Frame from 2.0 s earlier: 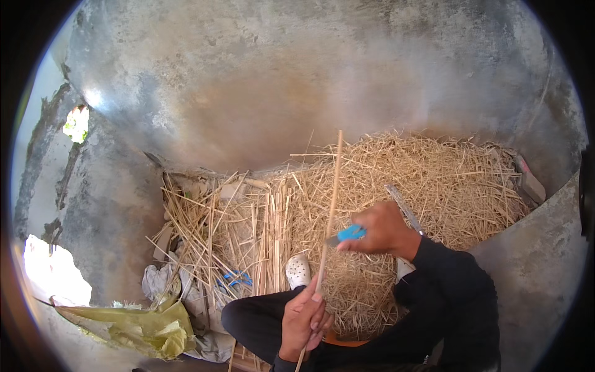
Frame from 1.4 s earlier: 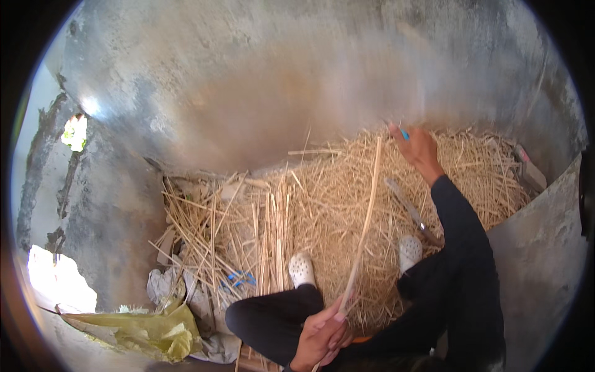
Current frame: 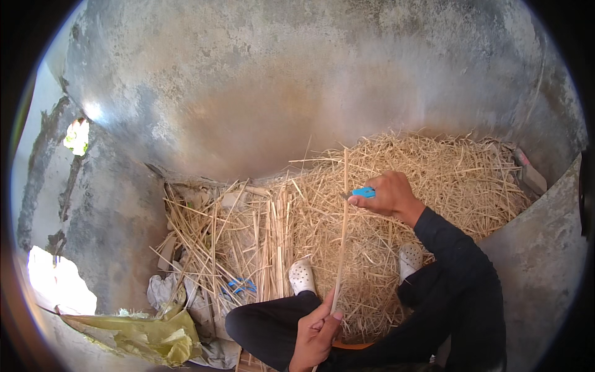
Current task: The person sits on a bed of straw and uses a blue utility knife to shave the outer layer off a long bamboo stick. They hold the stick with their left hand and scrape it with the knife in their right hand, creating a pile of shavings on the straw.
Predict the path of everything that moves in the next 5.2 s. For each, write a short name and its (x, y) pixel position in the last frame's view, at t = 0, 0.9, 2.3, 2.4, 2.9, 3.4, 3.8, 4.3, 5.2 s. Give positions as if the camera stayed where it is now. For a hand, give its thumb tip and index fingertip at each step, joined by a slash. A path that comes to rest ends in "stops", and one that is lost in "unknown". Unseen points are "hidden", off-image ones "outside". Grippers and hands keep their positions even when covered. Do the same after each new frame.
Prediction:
long bamboo stick: (341, 256) (347, 248) (328, 260) (328, 261) (333, 260) (336, 263) (328, 252) (330, 255) (338, 256)
blue utility knife: (364, 193) (375, 176) (352, 226) (348, 238) (357, 214) (368, 172) (363, 212) (357, 210) (368, 186)
left hand: (341, 315)/(334, 291) (335, 308)/(338, 290) (327, 277)/(336, 269) (327, 280)/(336, 272) (331, 281)/(341, 276) (334, 279)/(345, 271) (322, 275)/(326, 254) (330, 277)/(328, 254) (334, 295)/(331, 270)
right hand: (350, 205)/(379, 201) (358, 180)/(366, 200) (339, 244)/(372, 232) (336, 253)/(370, 238) (346, 229)/(377, 222) (355, 180)/(384, 178) (349, 226)/(375, 219) (342, 228)/(374, 219) (356, 196)/(383, 196)

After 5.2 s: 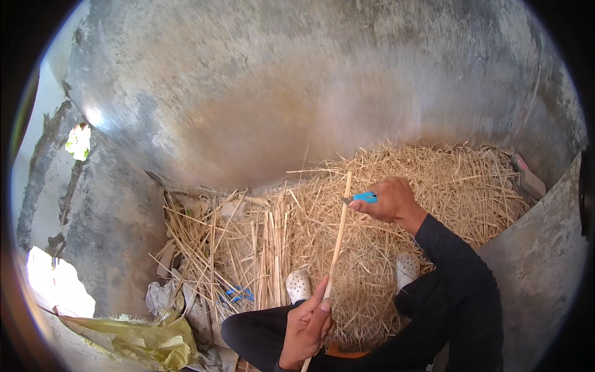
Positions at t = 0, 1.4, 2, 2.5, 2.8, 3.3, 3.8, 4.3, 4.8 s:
long bamboo stick: (333, 266) (329, 268) (326, 267) (339, 255) (338, 259) (324, 263) (333, 267) stops
blue utility knife: (364, 197) (348, 248) (344, 242) (384, 205) (362, 234) (349, 241) (352, 220) (382, 189) (358, 209)
left hand: (328, 303)/(326, 279) (329, 294)/(325, 269) (324, 298)/(320, 273) (335, 301)/(327, 279) (336, 302)/(329, 279) (327, 304)/(317, 280) (329, 310)/(330, 292) (326, 300)/(325, 279) (330, 296)/(329, 271)
right hand: (352, 207)/(380, 207) (338, 251)/(369, 240) (333, 254)/(357, 246) (366, 208)/(390, 217) (348, 251)/(379, 242) (336, 259)/(370, 240) (340, 235)/(371, 224) (364, 192)/(391, 206) (342, 229)/(374, 224)

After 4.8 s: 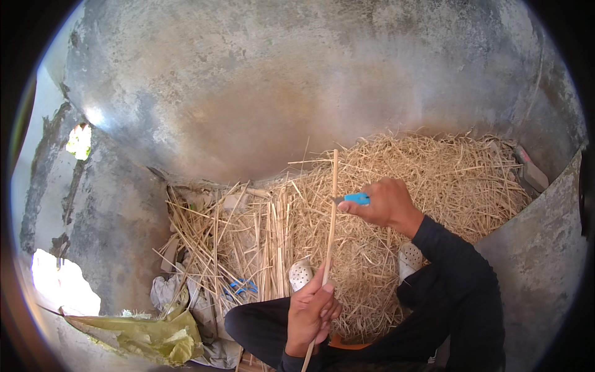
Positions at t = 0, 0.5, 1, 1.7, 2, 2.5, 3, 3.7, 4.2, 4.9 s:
long bamboo stick: (329, 256) (350, 258) (343, 261) (330, 259) (328, 242) (325, 251) (350, 252) (323, 251) (318, 260) (330, 264)
blue utility knife: (357, 198) (387, 152) (373, 186) (351, 240) (341, 248) (347, 180) (380, 171) (352, 219) (343, 215) (352, 218)
left hand: (330, 286)/(329, 261) (342, 299)/(342, 277) (338, 300)/(337, 276) (331, 291)/(329, 267) (328, 293)/(325, 271) (328, 298)/(325, 279) (342, 306)/(342, 286) (317, 292)/(323, 271) (318, 292)/(325, 272) (325, 298)/(337, 279)
right hand: (341, 219)/(374, 214) (371, 153)/(400, 170) (355, 201)/(386, 205) (342, 253)/(373, 237) (333, 268)/(362, 247) (331, 198)/(363, 197) (365, 177)/(396, 185) (342, 224)/(371, 218) (330, 231)/(364, 223) (344, 214)/(373, 217)

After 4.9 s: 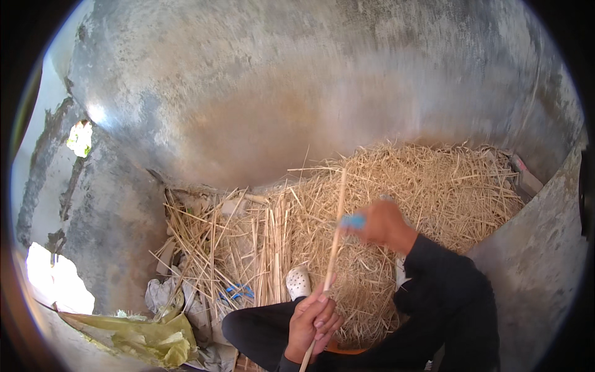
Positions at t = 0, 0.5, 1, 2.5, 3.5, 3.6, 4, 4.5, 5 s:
long bamboo stick: (331, 265) (334, 261) (329, 259) (335, 240) (327, 241) (324, 241) (329, 245) (337, 254) (328, 254)
blue utility knife: (352, 221) (361, 209) (350, 235) (358, 218) (347, 241) (344, 239) (359, 211) (362, 196) (345, 239)
left hand: (326, 298)/(338, 280) (323, 299)/(334, 280) (327, 304)/(324, 283) (326, 286)/(333, 269) (318, 284)/(322, 263) (318, 282)/(321, 262) (326, 290)/(327, 269) (325, 297)/(327, 275) (321, 298)/(322, 275)
right hand: (344, 217)/(372, 221) (346, 222)/(376, 223) (337, 257)/(360, 238) (340, 237)/(371, 225) (336, 262)/(369, 240) (333, 260)/(367, 239) (348, 223)/(378, 218) (345, 219)/(375, 218) (332, 257)/(360, 239)

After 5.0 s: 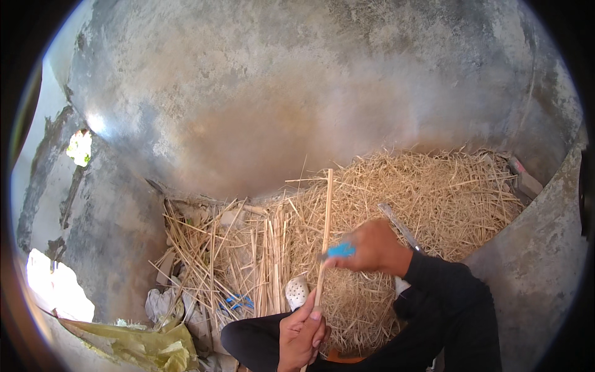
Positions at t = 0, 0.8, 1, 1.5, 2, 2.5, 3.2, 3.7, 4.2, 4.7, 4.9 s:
long bamboo stick: (323, 267) (326, 265) (352, 259) (355, 246) (334, 231) (326, 228) (335, 233) (329, 236) (363, 225) (332, 210) (324, 207)
blue utility knife: (340, 251) (344, 243) (389, 172) (382, 173) (389, 157) (340, 245) (354, 217) (385, 181) (388, 161) (351, 220) (332, 256)
left hand: (316, 311)/(317, 288) (320, 314)/(333, 312) (334, 325)/(341, 306) (341, 306)/(345, 289) (318, 314)/(324, 300) (318, 313)/(325, 296) (325, 335)/(334, 319) (318, 320)/(324, 303) (329, 325)/(334, 311) (314, 310)/(317, 293) (312, 314)/(314, 297)
right hand: (327, 270)/(355, 251) (332, 251)/(357, 240) (370, 175)/(395, 190) (361, 173)/(366, 187) (377, 154)/(375, 168) (330, 251)/(363, 240) (346, 216)/(373, 216) (373, 178)/(380, 196) (372, 157)/(369, 172) (334, 243)/(364, 233) (322, 262)/(353, 247)

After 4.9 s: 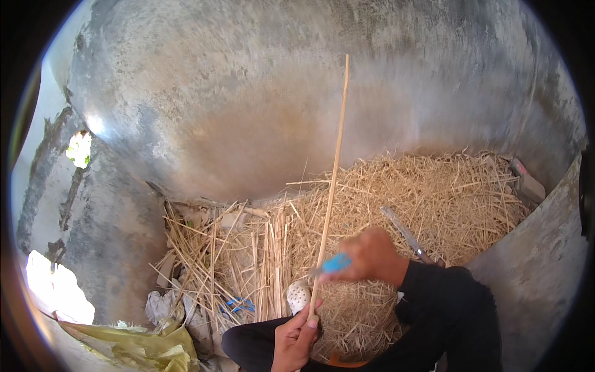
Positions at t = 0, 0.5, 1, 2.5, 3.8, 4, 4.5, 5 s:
long bamboo stick: (328, 213) (327, 221) (323, 216) (328, 220) (329, 227) (346, 228) (364, 225) (325, 225)
blue utility knife: (336, 263) (344, 240) (328, 277) (345, 229) (338, 254) (369, 193) (404, 171) (327, 284)
left hand: (315, 322)/(317, 304) (312, 327)/(317, 309) (310, 326)/(314, 313) (311, 324)/(320, 311) (310, 331)/(317, 316) (316, 336)/(321, 320) (309, 353)/(317, 339) (311, 334)/(311, 318)
right hand: (325, 269)/(357, 254) (330, 259)/(361, 244) (323, 285)/(354, 263) (328, 255)/(361, 241) (330, 263)/(358, 247) (345, 221)/(373, 221) (380, 174)/(400, 191) (323, 292)/(357, 271)

